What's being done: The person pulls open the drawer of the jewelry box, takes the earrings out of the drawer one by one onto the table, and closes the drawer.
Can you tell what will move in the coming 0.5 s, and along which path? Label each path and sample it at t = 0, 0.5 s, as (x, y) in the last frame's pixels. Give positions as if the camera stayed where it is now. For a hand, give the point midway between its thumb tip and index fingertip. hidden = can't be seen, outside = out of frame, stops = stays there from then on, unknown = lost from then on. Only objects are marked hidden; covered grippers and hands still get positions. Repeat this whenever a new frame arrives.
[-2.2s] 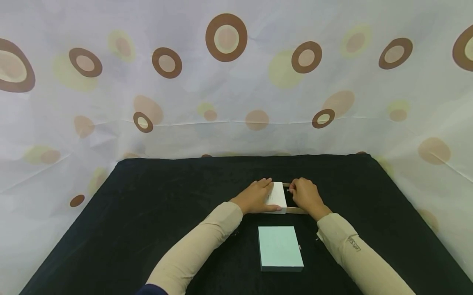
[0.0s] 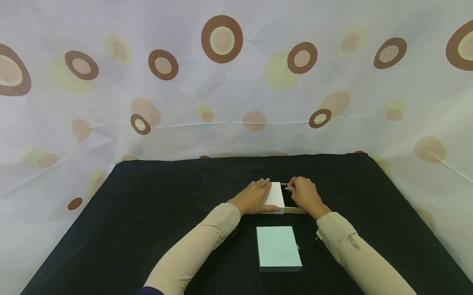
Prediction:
small silver earring: (286, 188) (296, 182)
right hand: (292, 187) (302, 181)

